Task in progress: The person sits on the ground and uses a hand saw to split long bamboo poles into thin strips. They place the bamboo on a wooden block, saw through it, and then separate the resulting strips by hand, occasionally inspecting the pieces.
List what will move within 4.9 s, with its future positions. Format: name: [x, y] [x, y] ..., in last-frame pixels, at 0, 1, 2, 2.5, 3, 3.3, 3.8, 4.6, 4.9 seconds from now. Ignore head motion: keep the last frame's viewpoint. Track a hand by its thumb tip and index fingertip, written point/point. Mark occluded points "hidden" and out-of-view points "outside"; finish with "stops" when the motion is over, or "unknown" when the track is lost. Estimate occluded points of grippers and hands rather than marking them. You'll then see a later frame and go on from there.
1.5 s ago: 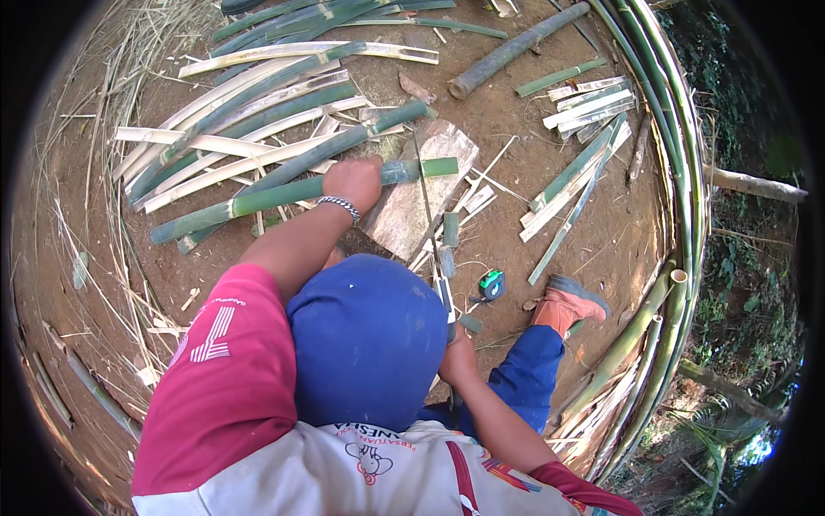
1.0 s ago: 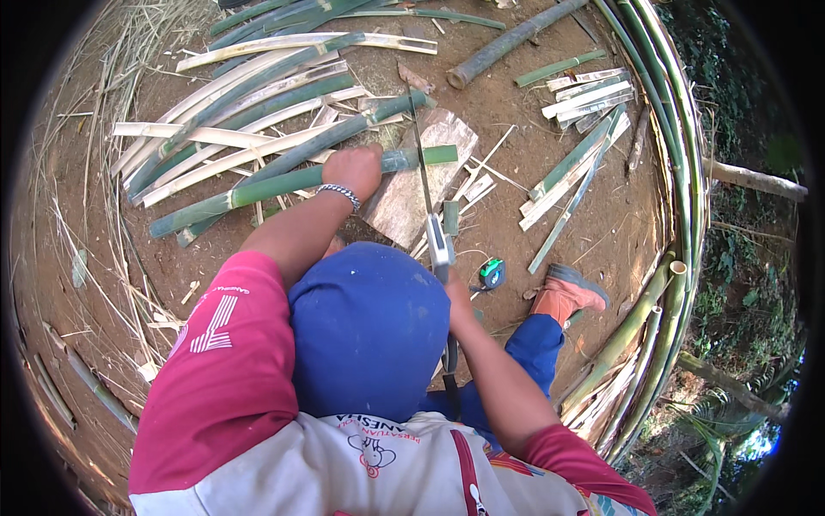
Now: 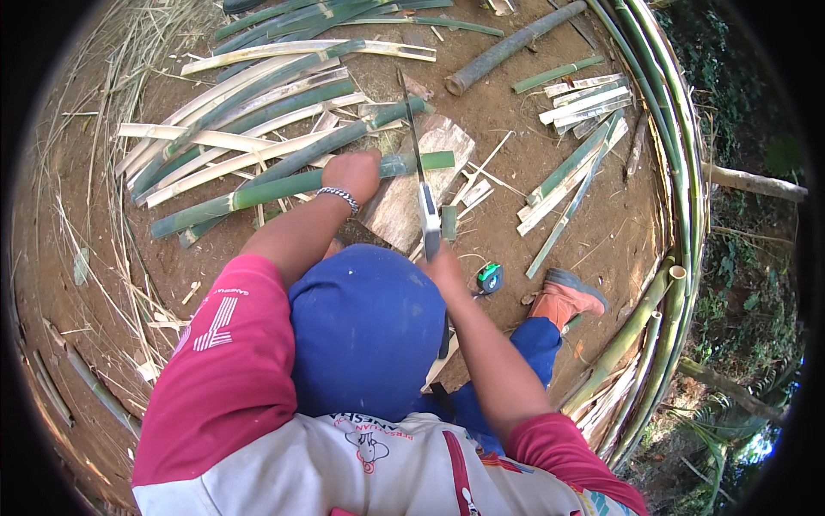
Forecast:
hand saw with white and grey handle: [428, 206] [435, 267] [429, 223] [430, 247] [428, 279] [419, 212] [422, 205] [436, 284] [436, 300]
long green split bamboo slat: [299, 183] [300, 183] [300, 184] [297, 187] [296, 190] [297, 189] [294, 191] [240, 189] [230, 245]
left hand: [370, 165]/[370, 165] [367, 171]/[367, 171] [365, 169]/[366, 166] [365, 171]/[364, 171] [365, 174]/[364, 173] [365, 174]/[365, 171] [363, 180]/[364, 175] [297, 181]/[294, 159] [316, 256]/[279, 244]
right hand: [423, 268]/[428, 258] [427, 297]/[430, 287] [420, 282]/[428, 271] [423, 296]/[431, 284] [419, 303]/[425, 293] [412, 267]/[420, 257] [409, 260]/[414, 255] [433, 301]/[458, 283] [465, 294]/[484, 256]

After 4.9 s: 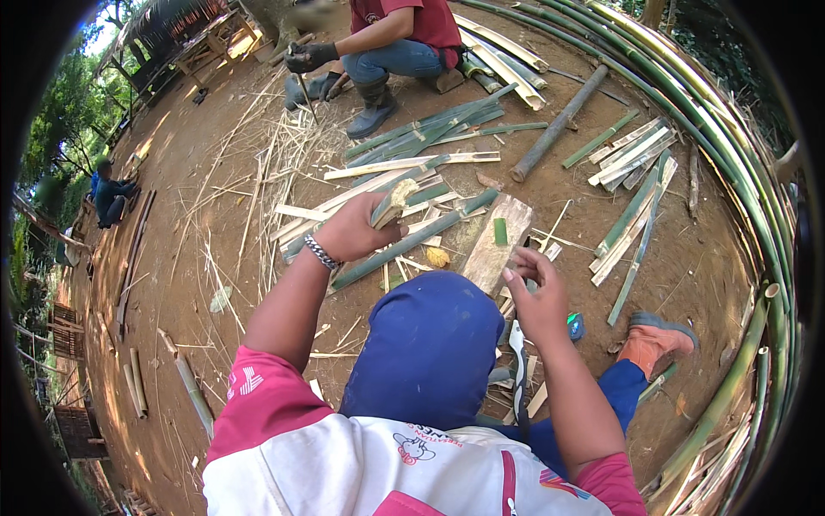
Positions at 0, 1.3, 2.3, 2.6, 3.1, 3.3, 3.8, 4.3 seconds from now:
long green split bamboo slat: [367, 222] [446, 226] [410, 219] [339, 231] [254, 207] [257, 187] [341, 176] [296, 166]
left hand: [406, 232]/[390, 227] [475, 232]/[465, 214] [448, 219]/[432, 194] [355, 215]/[348, 201] [255, 195]/[249, 190] [271, 176]/[258, 168] [359, 178]/[340, 154] [293, 122]/[281, 102]
right hand: [504, 278]/[517, 255] [492, 218]/[492, 214] [502, 361]/[508, 359] [501, 366]/[509, 356] [510, 372]/[518, 365] [510, 373]/[519, 365] [511, 376]/[519, 370] [510, 377]/[513, 376]

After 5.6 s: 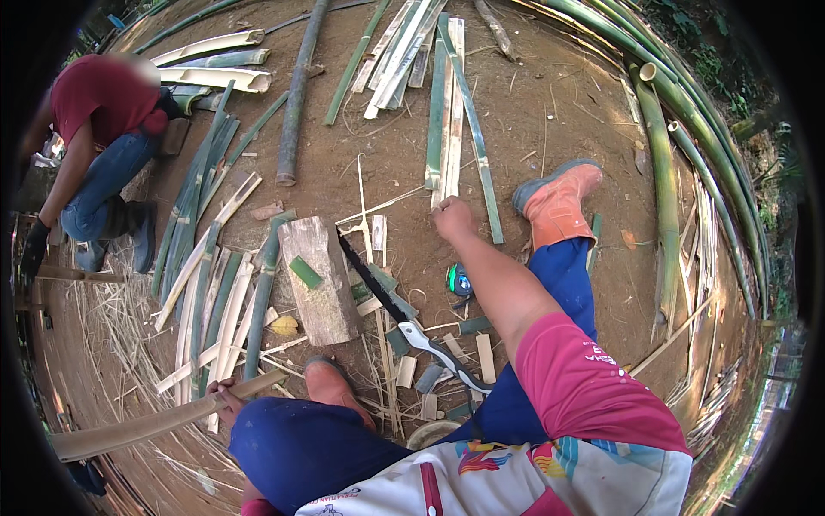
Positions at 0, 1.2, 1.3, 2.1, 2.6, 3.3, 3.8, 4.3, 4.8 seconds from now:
long green split bamboo slat: [193, 412] [111, 365] [99, 367] [120, 401] [98, 369] [121, 357] [171, 340] [142, 369] [126, 278]
long green split bamboo slat: [437, 103] [429, 220] [430, 230] [153, 378] [125, 355] [139, 340] [190, 380] [136, 412] [105, 307]
left hand: [219, 386]/[215, 381] [142, 372]/[157, 378] [131, 374]/[145, 379] [174, 426]/[159, 360] [123, 361]/[127, 334] [157, 363]/[157, 331] [264, 412]/[254, 350] [198, 494]/[226, 331] [161, 356]/[196, 276]
right hand: [435, 208]/[442, 208] [416, 368]/[416, 328] [414, 377]/[415, 337] [313, 418]/[320, 383] [323, 305]/[315, 275] [395, 347]/[386, 325] [390, 419]/[390, 377] [407, 447]/[401, 412] [359, 415]/[353, 376]

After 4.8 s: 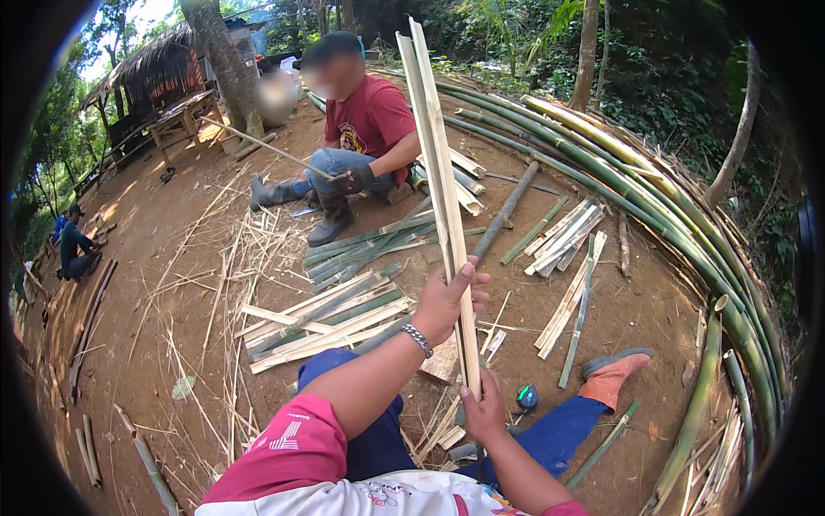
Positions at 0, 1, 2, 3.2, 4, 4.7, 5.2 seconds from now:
long green split bamboo slat: [442, 232] [449, 249] [484, 249] [453, 262] [481, 258] [494, 255] [491, 259]
long green split bamboo slat: [455, 230] [457, 243] [496, 246] [463, 261] [492, 257] [505, 249] [501, 250]
left hand: [468, 262]/[472, 261] [481, 273]/[476, 286] [506, 295]/[491, 299] [487, 259]/[475, 265] [506, 286]/[493, 292] [512, 302]/[498, 305] [510, 300]/[500, 304]
right hand: [462, 388]/[475, 366] [464, 395]/[479, 367] [479, 378]/[471, 375] [476, 376]/[463, 368] [483, 365]/[476, 367] [485, 379]/[480, 381] [502, 371]/[494, 368]

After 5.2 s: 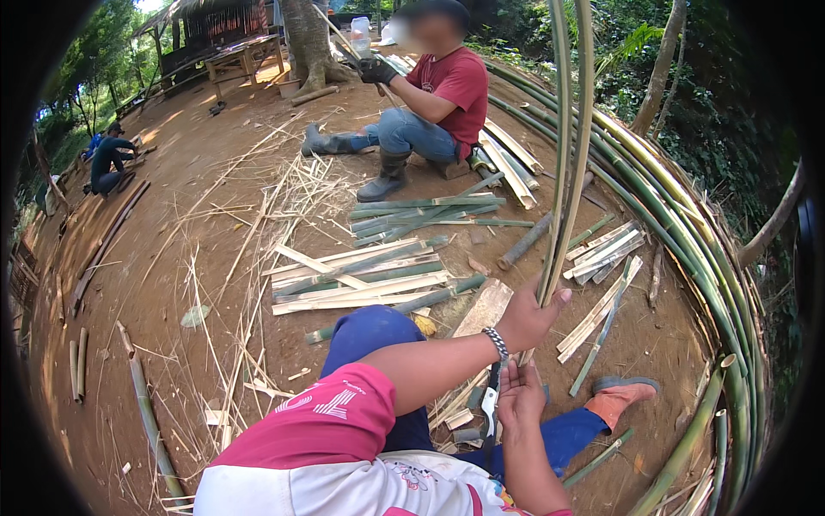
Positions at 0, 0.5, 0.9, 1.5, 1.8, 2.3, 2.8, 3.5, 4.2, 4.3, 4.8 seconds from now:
long green split bamboo slat: [552, 252] [380, 210] [395, 215] [407, 213] [405, 211] [404, 208] [452, 224] [663, 317] [680, 383] stops
long green split bamboo slat: [563, 245] [380, 201] [397, 209] [410, 207] [408, 206] [409, 203] [456, 219] [664, 302] [683, 375] stops
left hand: [568, 293]/[555, 295] [425, 197]/[438, 215] [370, 192]/[381, 203] [382, 179]/[394, 197] [388, 175]/[401, 196] [394, 170]/[406, 197] [460, 188]/[462, 215] [539, 331]/[538, 315] [522, 354]/[532, 339] [523, 353]/[530, 341] [521, 358]/[524, 343]
right hand: [532, 363]/[525, 359] [525, 307]/[539, 284] [487, 304]/[503, 268] [496, 308]/[514, 271] [504, 310]/[521, 276] [557, 338]/[569, 322] [591, 394]/[594, 390] [655, 343]/[661, 314] [700, 361]/[698, 364] [700, 360]/[694, 364] [692, 365]/[687, 368]

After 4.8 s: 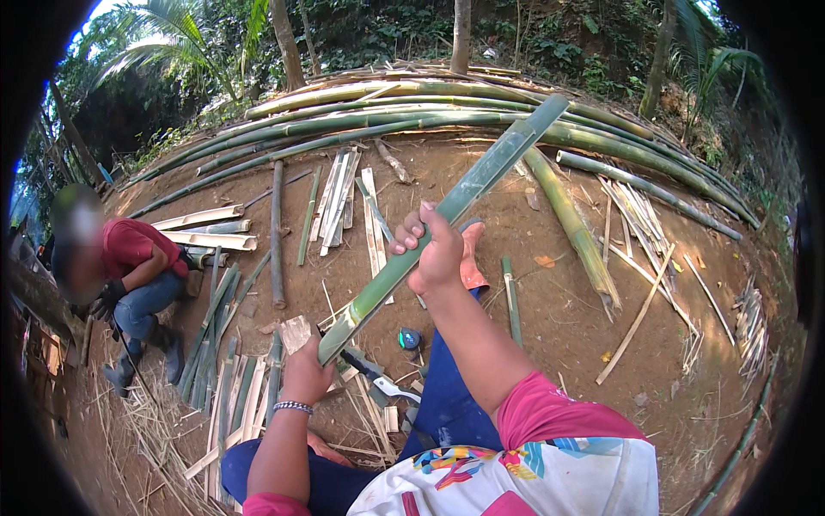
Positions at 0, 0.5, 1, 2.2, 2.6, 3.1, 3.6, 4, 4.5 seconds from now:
hand saw with white and grey handle: [385, 386] [385, 386] [385, 386] [385, 386] [385, 384] [398, 389] [404, 370] [354, 365] [363, 365]
long green split bamboo slat: [441, 224] [441, 227] [347, 299] [186, 355] [226, 352] [277, 408] [281, 419] [282, 419] hidden
long green split bamboo slat: [438, 218] [437, 221] [353, 287] [187, 349] [227, 347] [277, 403] [282, 411] [282, 412] hidden
left hand: [333, 359]/[321, 350] [350, 364]/[331, 354] [326, 330]/[298, 287] [187, 321]/[187, 338] [239, 343]/[232, 344] [287, 390]/[281, 387] [290, 385]/[290, 386] [292, 384]/[290, 383] unknown
right hand: [425, 206]/[428, 211] [421, 209]/[427, 213] [328, 318]/[334, 319] [374, 326]/[385, 306] [398, 392]/[400, 377] [429, 410]/[430, 391] [424, 399]/[426, 390] [385, 387]/[383, 372] [400, 389]/[397, 372]

